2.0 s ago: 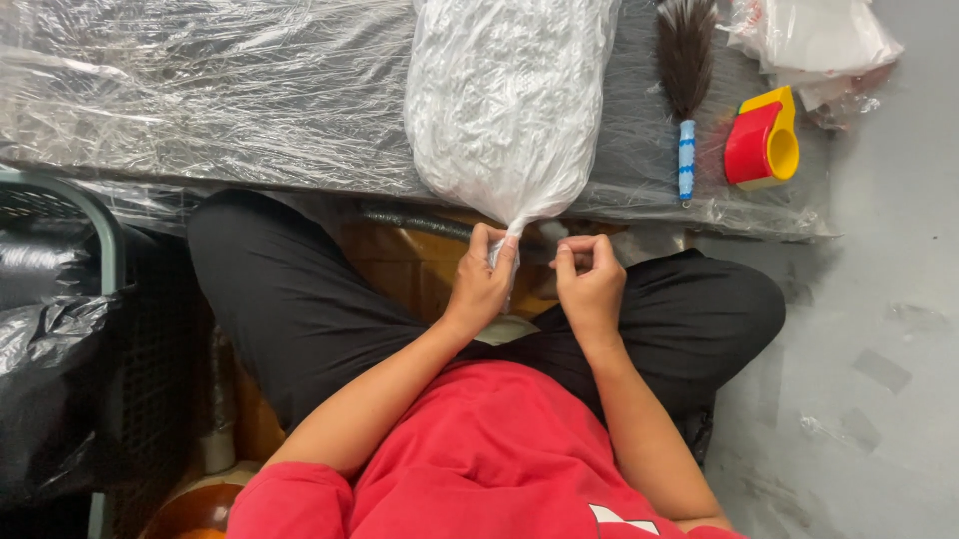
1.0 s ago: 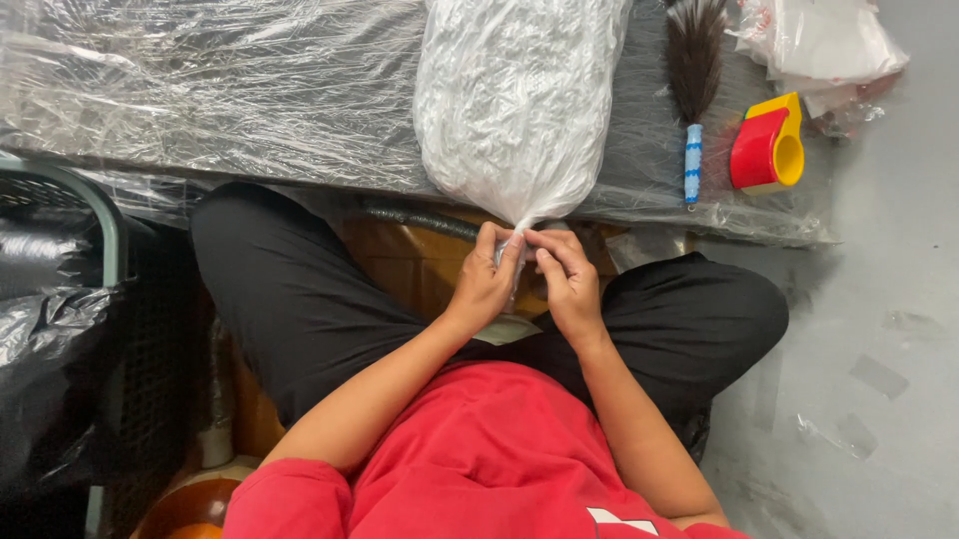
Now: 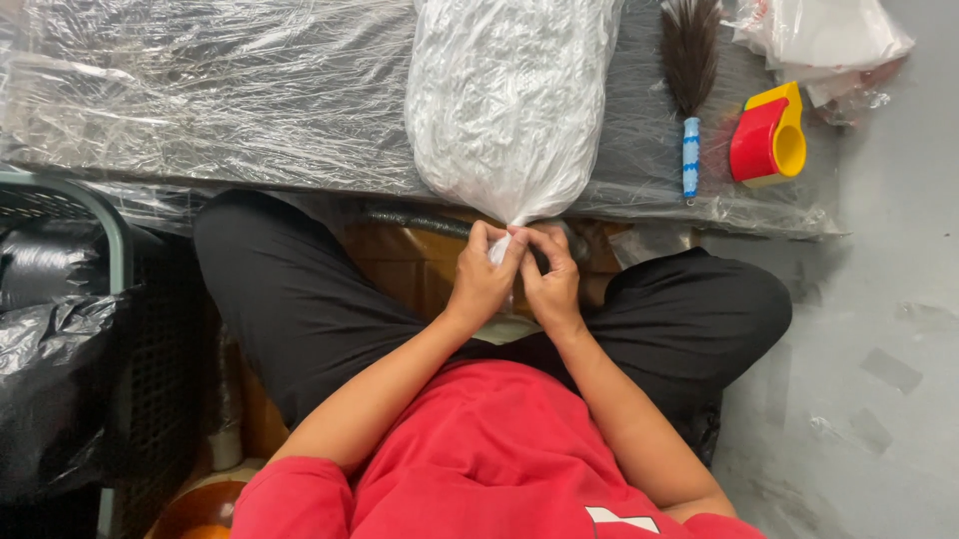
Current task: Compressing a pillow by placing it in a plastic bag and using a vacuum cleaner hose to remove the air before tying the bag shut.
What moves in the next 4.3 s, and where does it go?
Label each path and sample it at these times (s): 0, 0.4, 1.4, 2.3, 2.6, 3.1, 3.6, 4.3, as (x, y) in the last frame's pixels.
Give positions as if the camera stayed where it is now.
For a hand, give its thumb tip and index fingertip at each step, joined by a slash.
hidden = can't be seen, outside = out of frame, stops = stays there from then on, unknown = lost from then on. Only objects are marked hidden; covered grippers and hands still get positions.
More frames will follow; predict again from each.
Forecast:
white pillow in clear plastic bag: (511, 84) (512, 83) (509, 79) (503, 85) (501, 78) (496, 69) (502, 70) (508, 65)
strip of clear tape: hidden hidden hidden hidden hidden (428, 237) (425, 228) (453, 246)
left hand: (519, 236)/(505, 237) (528, 240)/(513, 244) (501, 229)/(499, 242) (496, 239)/(484, 259) (492, 239)/(487, 261) (470, 238)/(474, 256) (479, 244)/(482, 258) (491, 263)/(484, 260)
right hand: (518, 243)/(513, 229) (532, 259)/(525, 233) (513, 264)/(506, 258) (500, 246)/(498, 232) (455, 235)/(445, 223) (410, 239)/(389, 231) (507, 282)/(524, 284) (453, 235)/(451, 238)

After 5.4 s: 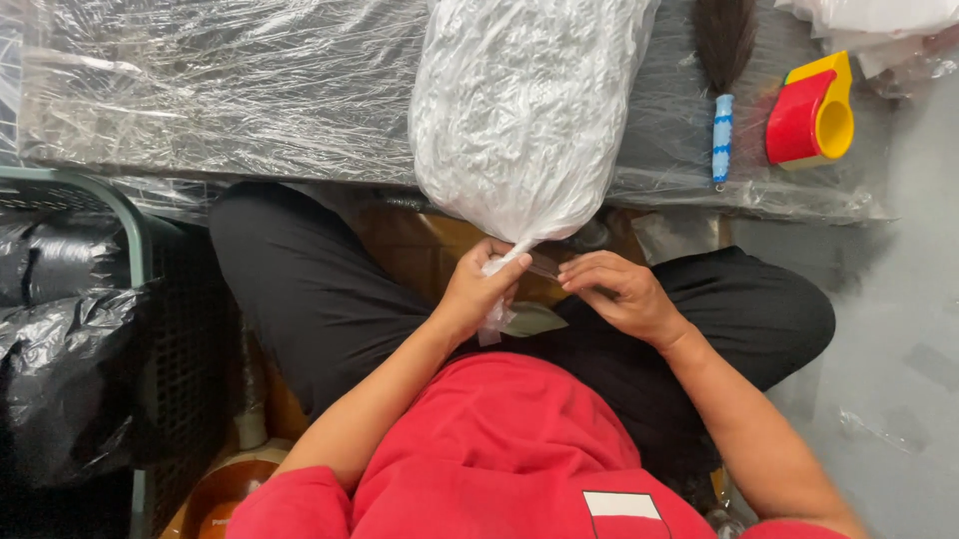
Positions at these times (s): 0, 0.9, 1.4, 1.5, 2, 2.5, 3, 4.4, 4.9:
strip of clear tape: (542, 265) (534, 270) (504, 256) (500, 254) (473, 242) (470, 248) (496, 263) (567, 276) (568, 273)
left hand: (523, 259)/(518, 258) (516, 263)/(512, 256) (507, 254)/(514, 261) (504, 256)/(509, 261) (497, 257)/(505, 263) (507, 266)/(507, 261) (520, 272)/(518, 264) (560, 273)/(554, 274) (561, 270)/(559, 268)
right hand: (569, 289)/(561, 288) (550, 279)/(552, 266) (512, 251)/(512, 242) (500, 250)/(497, 240) (493, 271)/(499, 272) (459, 272)/(475, 238) (494, 274)/(499, 277) (586, 257)/(576, 277) (594, 253)/(579, 273)

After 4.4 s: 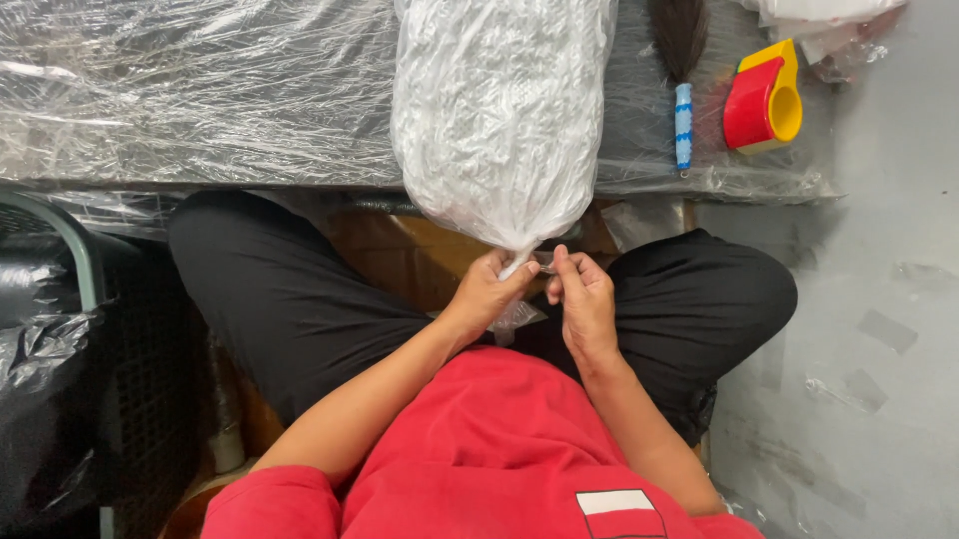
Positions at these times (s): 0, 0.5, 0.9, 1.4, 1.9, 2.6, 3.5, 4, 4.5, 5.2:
white pillow in clear plastic bag: (502, 82) (502, 82) (501, 83) (501, 82) (502, 84) (502, 84) (500, 75) (502, 72) (506, 63) (530, 66)
strip of clear tape: (544, 268) (545, 265) (545, 264) (547, 265) (540, 265) (535, 266) (538, 265) (532, 262) (526, 252) hidden
left hand: (537, 265)/(532, 267) (538, 263)/(536, 260) (536, 265)/(532, 257) (534, 264)/(527, 255) (533, 264)/(526, 256) (535, 266)/(528, 256) (529, 264)/(519, 255) (528, 260)/(524, 259) (523, 259)/(527, 269) (549, 271)/(540, 297)
right hand: (561, 248)/(552, 269) (569, 244)/(556, 265) (567, 245)/(554, 262) (607, 250)/(597, 243) (548, 270)/(549, 257) (542, 270)/(540, 260) (551, 255)/(554, 276) (546, 260)/(544, 272) (537, 244)/(536, 284) (548, 279)/(547, 269)

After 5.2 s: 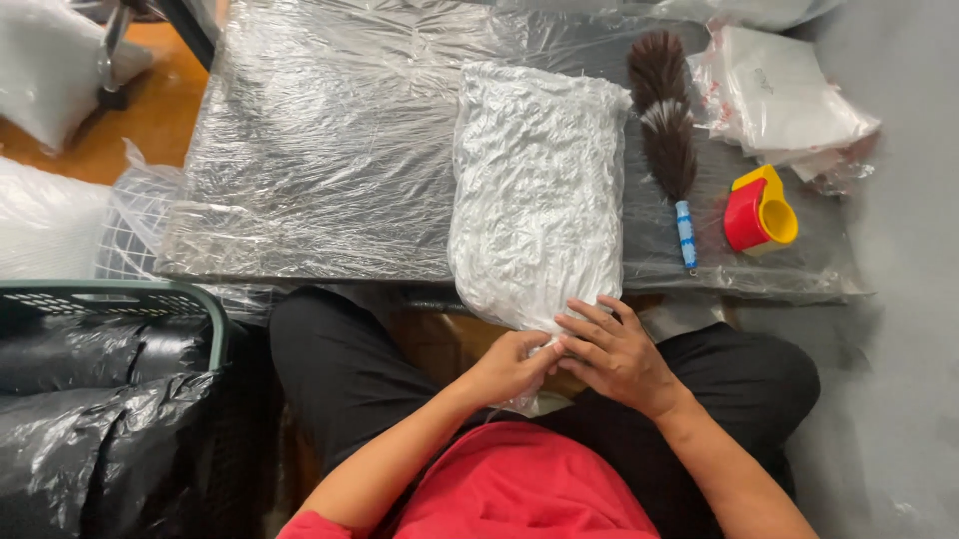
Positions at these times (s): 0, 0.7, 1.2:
white pillow in clear plastic bag: (538, 195) (583, 194) (570, 169)
left hand: (563, 346)/(557, 370) (593, 317)/(586, 344) (584, 307)/(614, 271)
right hand: (559, 350)/(556, 339) (590, 320)/(592, 299) (600, 281)/(599, 276)

